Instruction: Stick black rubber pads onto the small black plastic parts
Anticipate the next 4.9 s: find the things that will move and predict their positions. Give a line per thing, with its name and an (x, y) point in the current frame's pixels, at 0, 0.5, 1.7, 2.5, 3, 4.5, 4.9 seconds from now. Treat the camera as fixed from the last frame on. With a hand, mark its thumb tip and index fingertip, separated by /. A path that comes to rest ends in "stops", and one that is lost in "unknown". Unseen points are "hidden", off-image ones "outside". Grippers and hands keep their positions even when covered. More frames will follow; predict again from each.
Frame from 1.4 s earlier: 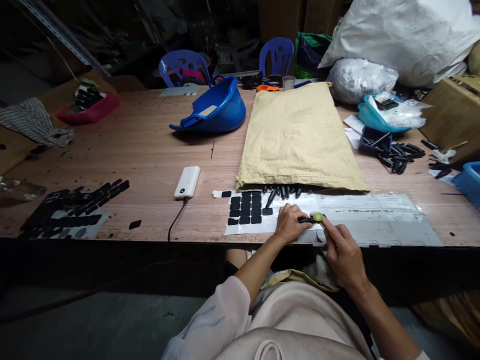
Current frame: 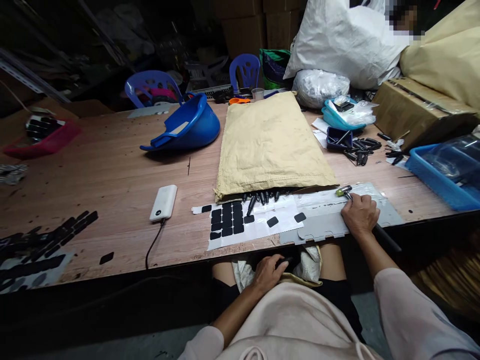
small hammer with yellow-green head: (343, 192) (343, 192) (308, 204) (303, 209) (342, 194) stops
small black plastic part: (251, 205) (251, 204) (287, 218) (289, 217) (289, 218) hidden hidden
small black plastic part: hidden hidden hidden hidden hidden (241, 202) (288, 217)
left hand: (285, 262)/(286, 260) (263, 215)/(262, 214) (289, 221)/(288, 216) (289, 221)/(288, 217) (289, 219)/(288, 216) (242, 207)/(241, 209) (286, 221)/(284, 219)
right hand: (349, 200)/(350, 195) (349, 199)/(351, 195) (316, 213)/(311, 205) (311, 218)/(304, 208) (348, 199)/(347, 194) stops

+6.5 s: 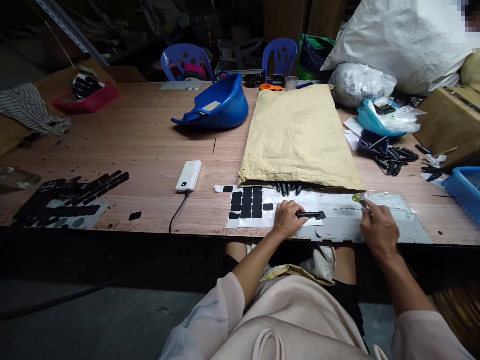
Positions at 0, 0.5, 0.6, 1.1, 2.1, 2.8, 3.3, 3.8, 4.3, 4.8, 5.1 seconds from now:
small hammer with yellow-green head: (359, 199) (370, 200) (373, 200) (371, 200) (371, 200) (326, 210) (318, 214) (346, 202) (359, 200) stops
small black plastic part: (307, 215) (312, 228) (313, 254) hidden hidden hidden hidden hidden hidden hidden hidden
small black plastic part: hidden hidden hidden hidden (307, 216) (305, 217) (305, 216) (306, 217) (308, 217) (300, 259) hidden
left hand: (306, 219)/(305, 214) (310, 234)/(309, 230) (308, 255)/(308, 249) (300, 254)/(302, 250) (301, 220)/(301, 217) (306, 220)/(306, 216) (307, 219)/(307, 216) (305, 219)/(305, 216) (305, 220)/(305, 215) (295, 260)/(297, 255) (291, 263)/(292, 256)
right hand: (364, 209)/(363, 200) (375, 208)/(376, 202) (375, 209)/(377, 202) (375, 208)/(376, 202) (374, 209)/(375, 203) (333, 220)/(327, 210) (324, 223)/(317, 213) (351, 213)/(347, 203) (365, 207)/(366, 202) stops

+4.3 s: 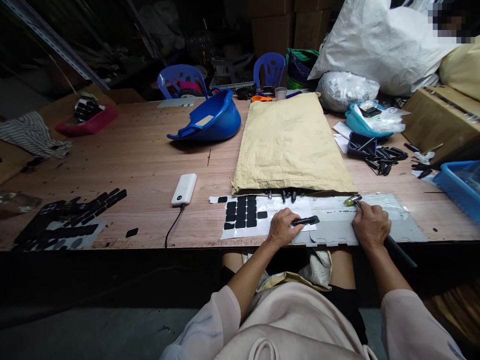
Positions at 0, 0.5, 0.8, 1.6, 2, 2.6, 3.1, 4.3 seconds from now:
small hammer with yellow-green head: (353, 201) (354, 200) (354, 200) (352, 202) (352, 201) (309, 218) (312, 217) (337, 205)
small black plastic part: (303, 221) (298, 265) hidden hidden hidden hidden hidden hidden
small black plastic part: hidden hidden hidden (284, 205) (296, 220) (296, 222) (298, 222) (304, 252)
left hand: (300, 224)/(300, 219) (293, 266)/(294, 261) (289, 269)/(291, 262) (284, 210)/(283, 208) (297, 224)/(297, 219) (300, 225)/(300, 219) (300, 226)/(300, 220) (305, 256)/(304, 251)
right hand: (358, 208)/(359, 202) (358, 208)/(359, 202) (359, 208)/(360, 202) (357, 208)/(358, 203) (357, 208)/(358, 203) (317, 228)/(309, 217) (319, 227)/(312, 216) (344, 212)/(343, 206)

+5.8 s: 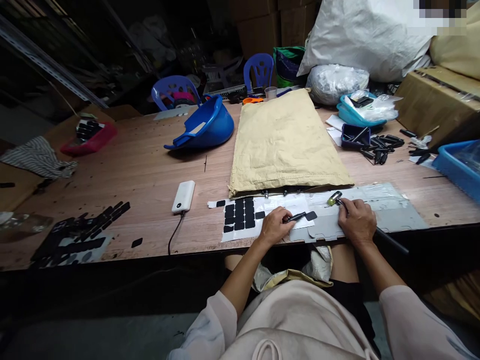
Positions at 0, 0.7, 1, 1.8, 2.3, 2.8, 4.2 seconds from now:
small hammer with yellow-green head: (335, 199) (304, 212) (298, 216) (339, 195) (344, 196) stops
left hand: (291, 221)/(291, 218) (299, 222)/(297, 216) (300, 222)/(298, 217) (298, 223)/(298, 217) (298, 222)/(297, 220) (283, 264)/(283, 261) unknown
right hand: (342, 206)/(341, 200) (313, 219)/(306, 211) (307, 225)/(298, 214) (347, 201)/(344, 194) (351, 200)/(350, 195) stops

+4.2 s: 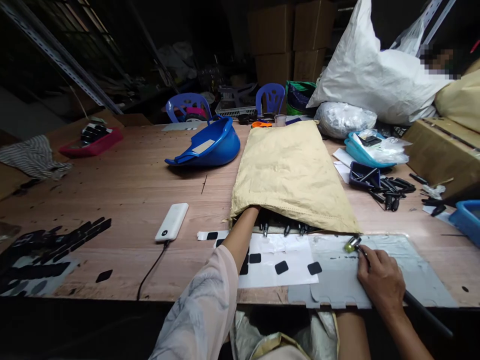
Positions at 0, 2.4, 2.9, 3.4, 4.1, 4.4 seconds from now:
small hammer with yellow-green head: (353, 244) (351, 243) (352, 241) (352, 242) (325, 266) (308, 270)
small black plastic part: hidden hidden (254, 237) (287, 265) (296, 269) (297, 269)
right hand: (362, 254)/(361, 246) (359, 251)/(359, 247) (359, 250)/(360, 245) (359, 252)/(359, 245) (333, 280)/(325, 265) (313, 287)/(305, 267)

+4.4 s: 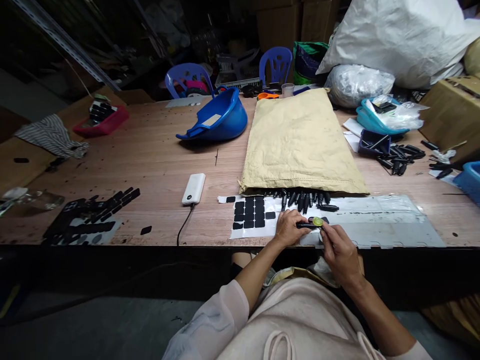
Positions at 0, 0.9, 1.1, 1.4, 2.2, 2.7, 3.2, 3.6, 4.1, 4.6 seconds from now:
small hammer with yellow-green head: (317, 222) (360, 208) (361, 206) (359, 205) (360, 206) (359, 206) (360, 206) (363, 204) (317, 221) (318, 224)
small black plastic part: (306, 226) (307, 226) (307, 226) (311, 250) hidden hidden hidden hidden hidden hidden
small black plastic part: (283, 203) (283, 203) (283, 203) (283, 203) (283, 203) (280, 203) (278, 202) (305, 228) stops
left hand: (311, 230)/(309, 224) (309, 230)/(308, 225) (310, 229)/(307, 224) (310, 251)/(313, 247) (287, 218)/(288, 218) (273, 211)/(273, 210) (278, 208)/(277, 205) (304, 232)/(305, 227) stops
right hand: (322, 234)/(315, 220) (363, 216)/(361, 207) (367, 212)/(367, 206) (365, 212)/(366, 206) (364, 212)/(366, 206) (364, 212)/(366, 206) (364, 212)/(366, 206) (368, 212)/(366, 205) (323, 233)/(314, 222) (326, 233)/(319, 222)

